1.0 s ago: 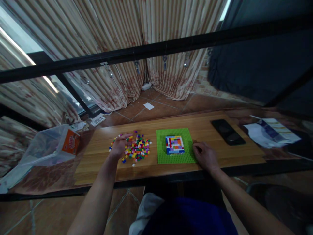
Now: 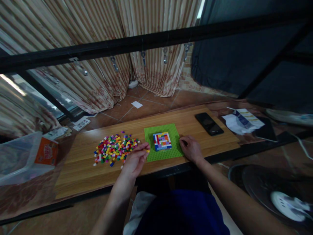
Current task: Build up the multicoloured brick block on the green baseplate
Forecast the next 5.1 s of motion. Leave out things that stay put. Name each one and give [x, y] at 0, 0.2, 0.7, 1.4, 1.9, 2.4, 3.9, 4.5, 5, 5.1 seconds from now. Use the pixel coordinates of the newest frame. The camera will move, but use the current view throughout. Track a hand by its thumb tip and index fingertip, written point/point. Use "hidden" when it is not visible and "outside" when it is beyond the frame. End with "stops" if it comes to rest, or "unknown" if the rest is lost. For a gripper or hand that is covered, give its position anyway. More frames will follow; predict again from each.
small yellow brick: [148, 151] [153, 152] [162, 155] [168, 138] [168, 139] [167, 139] hidden hidden hidden hidden
small pink brick: hidden hidden hidden hidden hidden hidden hidden [128, 138] [156, 148] [161, 142]
left hand: [148, 152]/[147, 146] [153, 151]/[151, 148] [161, 152]/[159, 153] [149, 157]/[152, 158] [150, 158]/[153, 157] [150, 158]/[152, 158] [125, 166]/[127, 165] [123, 166]/[126, 163] stops
right hand: [181, 141]/[179, 143] [181, 140]/[179, 141] [165, 157]/[161, 154] [168, 141]/[166, 141] [168, 140]/[168, 140] [167, 138]/[170, 133] [137, 142]/[134, 143] [130, 138]/[126, 139] [158, 149]/[154, 148] [162, 145]/[159, 143]

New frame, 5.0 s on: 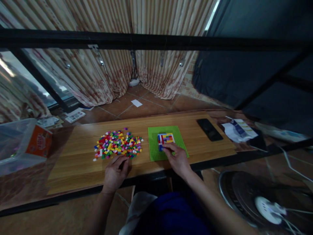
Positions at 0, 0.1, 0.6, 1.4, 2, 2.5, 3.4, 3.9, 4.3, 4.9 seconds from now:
small pink brick: [163, 148] [167, 142] [163, 140] [166, 139] [165, 138] [165, 139] hidden hidden hidden hidden
small purple brick: [127, 129] [127, 129] [127, 129] [127, 129] [127, 129] [127, 129] [127, 129] [126, 130] [125, 130] [130, 144]
right hand: [165, 149]/[161, 147] [169, 145]/[165, 143] [166, 140]/[163, 139] [168, 139]/[167, 138] [166, 138]/[166, 137] [165, 138]/[166, 138] [138, 139]/[136, 140] [129, 130]/[127, 131] [125, 130]/[125, 131] [133, 145]/[131, 148]

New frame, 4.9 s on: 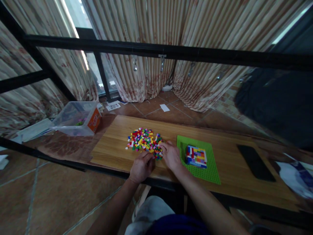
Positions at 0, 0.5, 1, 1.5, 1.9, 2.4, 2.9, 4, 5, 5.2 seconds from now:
small purple brick: [159, 144] [162, 147] [170, 151] [200, 153] [197, 150] [197, 150] [200, 151] [199, 151] hidden hidden
right hand: [161, 146]/[158, 148] [162, 149]/[160, 149] [170, 152]/[166, 150] [202, 155]/[198, 151] [199, 154]/[193, 145] [200, 153]/[193, 142] [202, 153]/[200, 145] [199, 151]/[197, 146] [167, 151]/[165, 152] [170, 151]/[167, 151]

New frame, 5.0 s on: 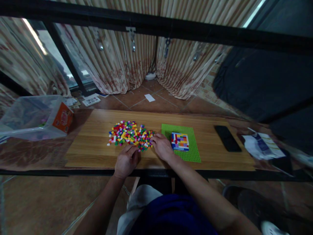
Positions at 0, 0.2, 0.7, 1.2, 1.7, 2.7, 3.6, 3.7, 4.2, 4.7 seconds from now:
small lavender brick: [152, 140] [153, 139] [168, 153] [180, 140] [179, 139] [179, 139] stops
right hand: [151, 142]/[150, 143] [154, 141]/[152, 142] [169, 154]/[166, 153] [182, 141]/[180, 140] [180, 140]/[177, 140] [181, 140]/[179, 140] [187, 137]/[187, 134] [185, 137]/[187, 133] [181, 138]/[183, 133] [197, 141]/[194, 137]

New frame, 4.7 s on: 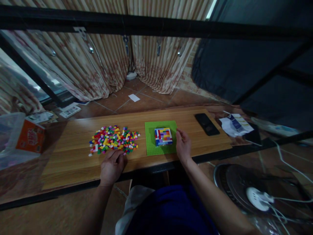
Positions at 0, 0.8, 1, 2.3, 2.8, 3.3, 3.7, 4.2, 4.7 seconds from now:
small white brick: [139, 135] [139, 135] hidden hidden [139, 140] [139, 139] [139, 141] [140, 142] [139, 140]
left hand: [123, 154]/[124, 153] [116, 159]/[123, 155] [117, 159]/[124, 156] [119, 158]/[123, 155] stops
right hand: [178, 133]/[176, 130] [137, 153]/[133, 153] [134, 144]/[129, 143] [134, 143]/[131, 142] [133, 144]/[135, 141] [136, 142]/[138, 142] [135, 143]/[136, 143] stops

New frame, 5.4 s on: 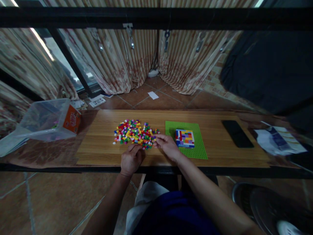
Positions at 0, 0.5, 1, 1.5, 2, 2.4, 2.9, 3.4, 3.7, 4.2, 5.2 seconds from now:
small yellow brick: hidden hidden hidden [156, 134] [174, 150] [196, 143] [192, 138] [193, 137] [191, 138] [190, 139] hidden
left hand: [138, 150]/[143, 149] [138, 150]/[142, 148] [139, 150]/[143, 149] [138, 150]/[143, 148] [150, 154]/[147, 146] [151, 147]/[148, 144] [149, 145]/[147, 142] [149, 145]/[147, 142] [148, 145]/[148, 143] [147, 147]/[147, 145] [147, 150]/[147, 150]
right hand: [154, 139]/[152, 137] [153, 138]/[152, 137] [154, 136]/[151, 135] [155, 135]/[153, 133] [175, 150]/[172, 149] [198, 144]/[194, 143] [191, 139]/[190, 138] [194, 137]/[193, 135] [191, 136]/[192, 137] [191, 137]/[193, 139] [156, 132]/[155, 132]

